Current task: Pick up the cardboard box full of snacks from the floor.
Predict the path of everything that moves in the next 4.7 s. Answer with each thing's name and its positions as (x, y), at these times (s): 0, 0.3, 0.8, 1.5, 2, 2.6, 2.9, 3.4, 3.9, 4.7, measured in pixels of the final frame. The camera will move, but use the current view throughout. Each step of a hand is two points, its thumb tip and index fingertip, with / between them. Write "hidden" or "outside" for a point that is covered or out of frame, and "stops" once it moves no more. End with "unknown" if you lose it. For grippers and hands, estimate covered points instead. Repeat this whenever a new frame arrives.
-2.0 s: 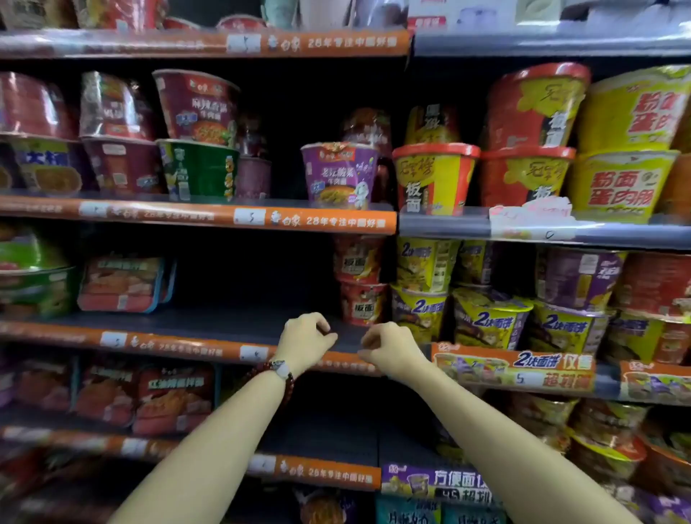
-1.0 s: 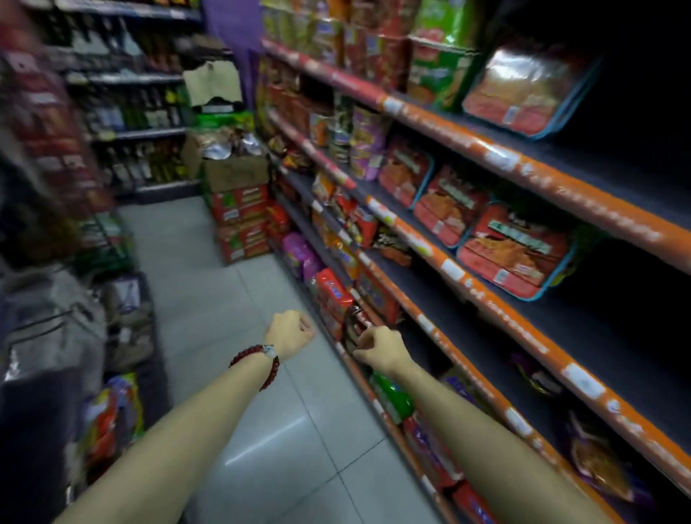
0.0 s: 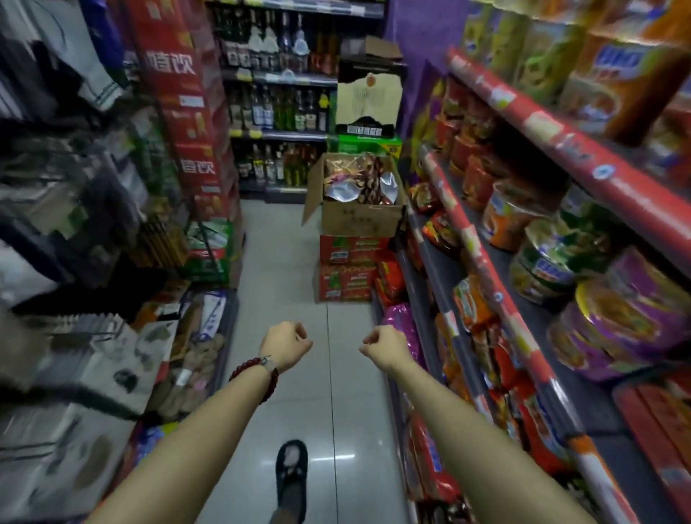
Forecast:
open cardboard box of snacks: (357, 196) (357, 196) (357, 196) (355, 193) (359, 202) (359, 205) (358, 205) (347, 185) (337, 179) (345, 211)
left hand: (311, 340)/(304, 341) (311, 259)/(308, 261) (325, 181)/(320, 184) (332, 164)/(319, 166) (335, 172)/(321, 171) (326, 176)/(323, 180) (323, 175)/(323, 178) (309, 154)/(310, 157) (297, 143)/(300, 149) (321, 159)/(328, 163)
right hand: (360, 347)/(364, 347) (354, 263)/(358, 266) (367, 189)/(369, 195) (382, 168)/(388, 175) (399, 178)/(402, 184) (393, 190)/(395, 194) (394, 190)/(395, 192) (386, 170)/(387, 172) (366, 170)/(365, 171) (347, 214)/(346, 216)

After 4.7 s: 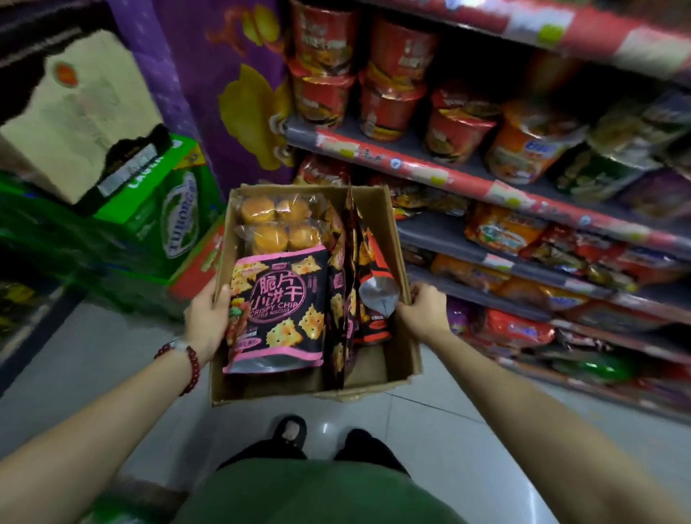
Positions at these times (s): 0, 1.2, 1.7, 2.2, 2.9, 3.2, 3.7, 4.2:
open cardboard box of snacks: (313, 292) (495, 334) (569, 384) (679, 461) outside outside outside outside
left hand: (228, 285)/(231, 274) (442, 274)/(445, 268) (538, 304)/(542, 307) (655, 366)/(656, 370) outside outside outside outside
right hand: (398, 300)/(402, 304) (557, 408)/(559, 407) (619, 493)/(616, 498) outside outside outside outside outside

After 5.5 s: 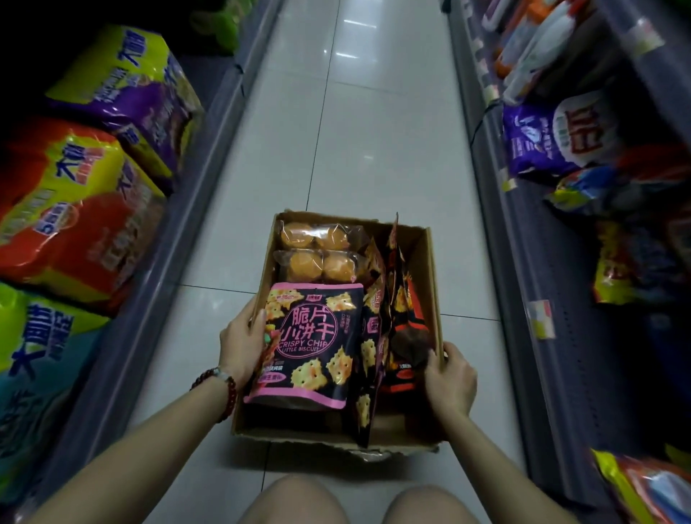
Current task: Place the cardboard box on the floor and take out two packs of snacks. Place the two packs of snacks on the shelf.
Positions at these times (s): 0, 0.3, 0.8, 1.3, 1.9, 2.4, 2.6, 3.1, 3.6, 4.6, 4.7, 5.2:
pink and black biscuit pouch: (308, 345) (308, 345) (308, 345) (308, 345) (308, 345) (316, 353) (315, 351) (330, 380) (330, 379) hidden hidden hidden
red and black biscuit pouch: (408, 333) (408, 333) (408, 333) (408, 333) (414, 289) (453, 299) (452, 305) (457, 312) (455, 316) hidden hidden hidden
left hand: (263, 307)/(267, 293) (264, 305)/(267, 291) (270, 276)/(267, 271) (266, 290)/(272, 289) (262, 302)/(275, 301) (276, 300)/(283, 289) (285, 304)/(280, 290) (344, 368)/(276, 308) (315, 337)/(262, 309) outside unknown
right hand: (434, 350)/(434, 348) (431, 351)/(434, 347) (417, 312)/(422, 284) (398, 284)/(430, 269) (413, 279)/(414, 284) (462, 306)/(466, 287) (467, 312)/(470, 294) (469, 321)/(471, 302) (466, 323)/(472, 303) unknown

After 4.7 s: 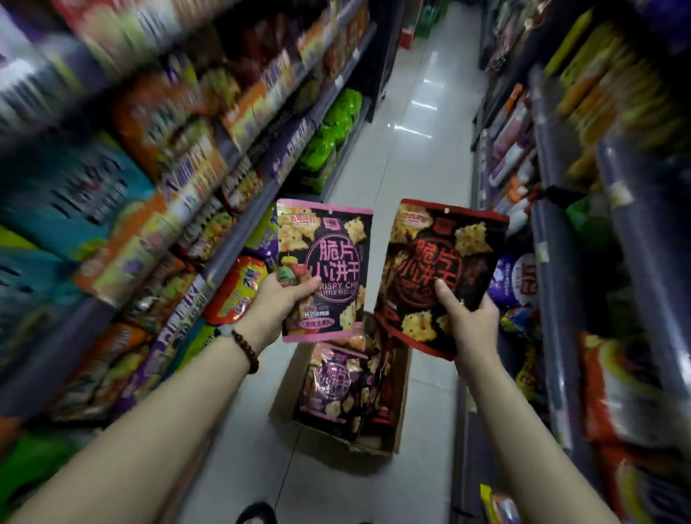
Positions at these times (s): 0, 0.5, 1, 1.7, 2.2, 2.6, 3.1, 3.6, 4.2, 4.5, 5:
pink and black biscuit pouch: (323, 270) outside hidden hidden hidden hidden hidden hidden hidden hidden hidden
left hand: (322, 285)/(318, 278) outside unknown
right hand: (438, 282)/(450, 279) outside unknown

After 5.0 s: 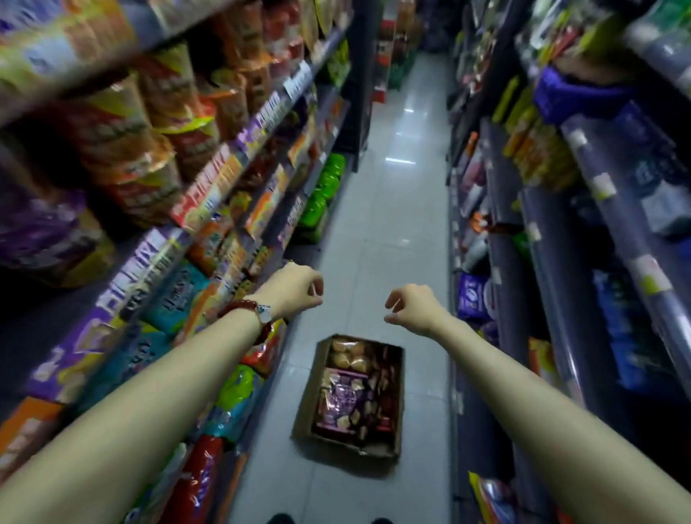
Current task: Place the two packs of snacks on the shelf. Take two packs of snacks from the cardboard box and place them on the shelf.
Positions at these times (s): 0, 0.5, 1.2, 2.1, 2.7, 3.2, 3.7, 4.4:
left hand: (320, 298)/(317, 295) (337, 364)/(331, 368) (345, 383)/(344, 388) (338, 392)/(333, 387) (337, 399)/(333, 395) (337, 391)/(332, 387) (339, 396)/(332, 388) (341, 398)/(334, 382)
right hand: (385, 318)/(388, 309) (385, 376)/(387, 378) (387, 382)/(389, 381) (383, 385)/(383, 387) (383, 386)/(382, 387) (383, 389)/(381, 388) (383, 386)/(381, 387) (381, 365)/(388, 362)

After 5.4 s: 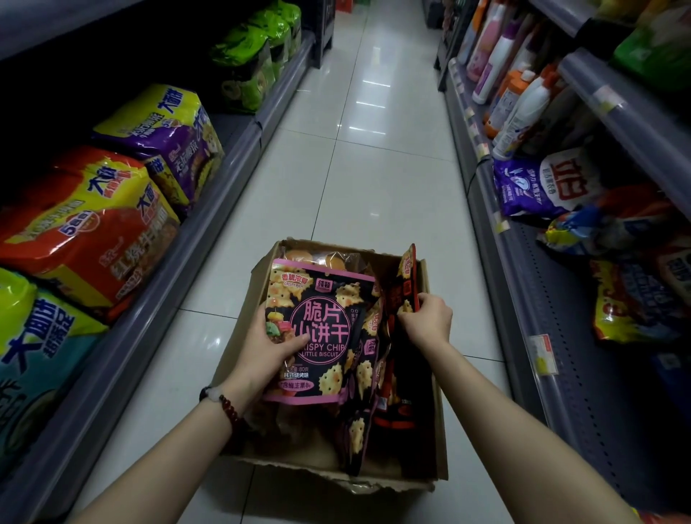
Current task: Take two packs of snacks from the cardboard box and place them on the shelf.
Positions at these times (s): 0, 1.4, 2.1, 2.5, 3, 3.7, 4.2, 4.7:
pink and black biscuit pouch: (316, 333) (284, 309) (219, 144) hidden hidden hidden hidden hidden
red and black biscuit pouch: (402, 308) (398, 279) (406, 124) hidden hidden hidden hidden hidden
left hand: (311, 335)/(286, 301) (287, 312)/(262, 293) (229, 156)/(211, 149) unknown
right hand: (404, 310)/(402, 312) (382, 310)/(398, 293) (423, 122)/(434, 133) unknown

